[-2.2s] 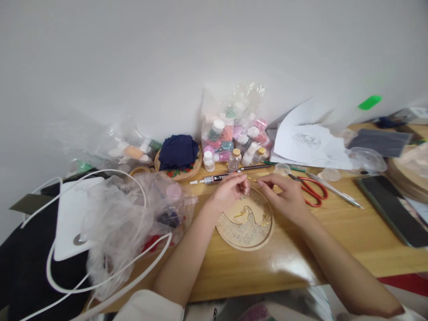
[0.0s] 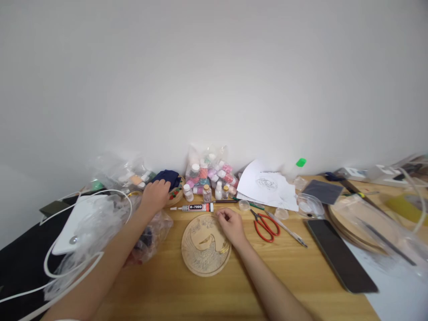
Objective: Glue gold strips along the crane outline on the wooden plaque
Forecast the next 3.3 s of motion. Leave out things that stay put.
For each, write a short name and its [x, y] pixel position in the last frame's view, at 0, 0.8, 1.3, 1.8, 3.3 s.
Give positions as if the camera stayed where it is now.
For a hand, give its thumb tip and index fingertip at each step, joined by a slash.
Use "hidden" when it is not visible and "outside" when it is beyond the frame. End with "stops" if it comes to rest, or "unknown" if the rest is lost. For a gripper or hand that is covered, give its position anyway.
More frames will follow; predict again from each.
left hand: [167, 192]/[168, 190] [161, 188]/[167, 188] [179, 185]/[174, 185] [177, 185]/[173, 186] [164, 178]/[163, 180]

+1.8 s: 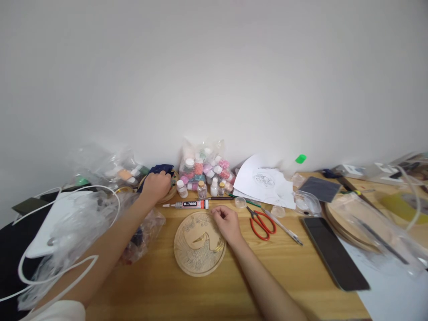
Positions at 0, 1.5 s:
left hand: [170, 180]/[166, 181] [156, 173]/[155, 175]

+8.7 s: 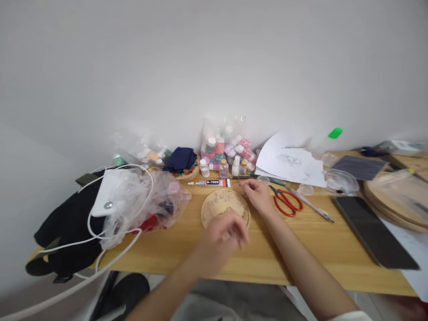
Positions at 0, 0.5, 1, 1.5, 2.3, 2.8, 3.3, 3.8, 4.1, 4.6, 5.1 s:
thin gold strip: [239, 184] [236, 194] [239, 200] [238, 201] [241, 198] [242, 197] [242, 197] [243, 198] [243, 199] [235, 204] [241, 206]
left hand: [227, 215]/[232, 218] [216, 198]/[222, 197] [230, 208]/[228, 208] [229, 207]/[229, 209] [229, 206]/[229, 209] [229, 207]/[229, 209] [229, 206]/[229, 209] [228, 205]/[228, 209] [228, 204]/[228, 208] [230, 207]/[230, 210] [229, 208]/[229, 212]
right hand: [241, 184]/[239, 189] [241, 198]/[238, 201] [242, 201]/[238, 203] [242, 203]/[238, 207] [244, 200]/[239, 202] [245, 199]/[239, 200] [244, 200]/[239, 200] [246, 201]/[242, 206] [246, 201]/[242, 206] [240, 205]/[237, 208] [242, 207]/[241, 210]

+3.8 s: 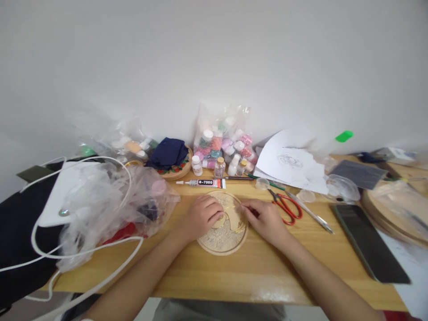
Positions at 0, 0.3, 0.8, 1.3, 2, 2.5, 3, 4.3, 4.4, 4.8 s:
round wooden plaque with crane design: [221, 223] [221, 223] [222, 223] [221, 220] [222, 221] [220, 221] [223, 216] stops
thin gold strip: [240, 203] [240, 204] [231, 209] [237, 212] [254, 217] [256, 218] [236, 203] [242, 208] stops
left hand: [223, 211]/[222, 215] [224, 210]/[222, 214] [225, 214]/[225, 217] [224, 215]/[224, 218] [217, 228]/[213, 199] [208, 232]/[208, 200] [211, 213]/[214, 195] [225, 197]/[230, 195] stops
right hand: [243, 207]/[238, 212] [244, 207]/[239, 212] [237, 211]/[233, 214] [239, 214]/[237, 217] [261, 219]/[256, 223] [263, 222]/[258, 223] [240, 205]/[239, 209] [244, 212]/[247, 216] stops

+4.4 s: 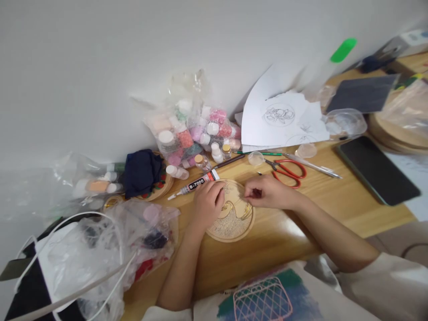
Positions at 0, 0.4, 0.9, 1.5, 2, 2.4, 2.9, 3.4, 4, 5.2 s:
thin gold strip: [243, 197] [243, 196] [241, 197] [241, 196] [240, 193] [236, 191] [235, 190] stops
left hand: [222, 190]/[227, 186] [220, 190]/[225, 186] [210, 189]/[213, 185] stops
right hand: [246, 199]/[252, 202] [246, 199]/[252, 202] [244, 196]/[249, 200] [242, 195]/[248, 199] [242, 195]/[246, 198] [239, 193]/[242, 196] [238, 192]/[239, 193] stops

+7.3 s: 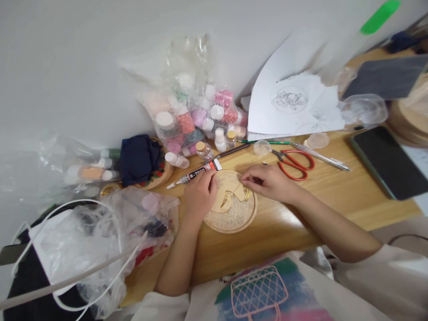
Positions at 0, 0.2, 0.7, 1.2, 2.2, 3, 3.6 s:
round wooden plaque with crane design: [230, 202] [230, 202] [230, 201] [231, 206] [230, 221] stops
thin gold strip: [240, 180] [241, 182] [243, 190] [243, 190] [235, 203] stops
left hand: [213, 177]/[217, 174] [213, 177]/[217, 174] [213, 178]/[217, 174] [212, 186]/[213, 179] [213, 203]/[212, 197] [211, 201]/[212, 198] [219, 203]/[212, 197]
right hand: [243, 182]/[243, 184] [244, 183]/[243, 186] [245, 190]/[248, 192] [249, 192]/[244, 194] [240, 203]/[238, 207] stops

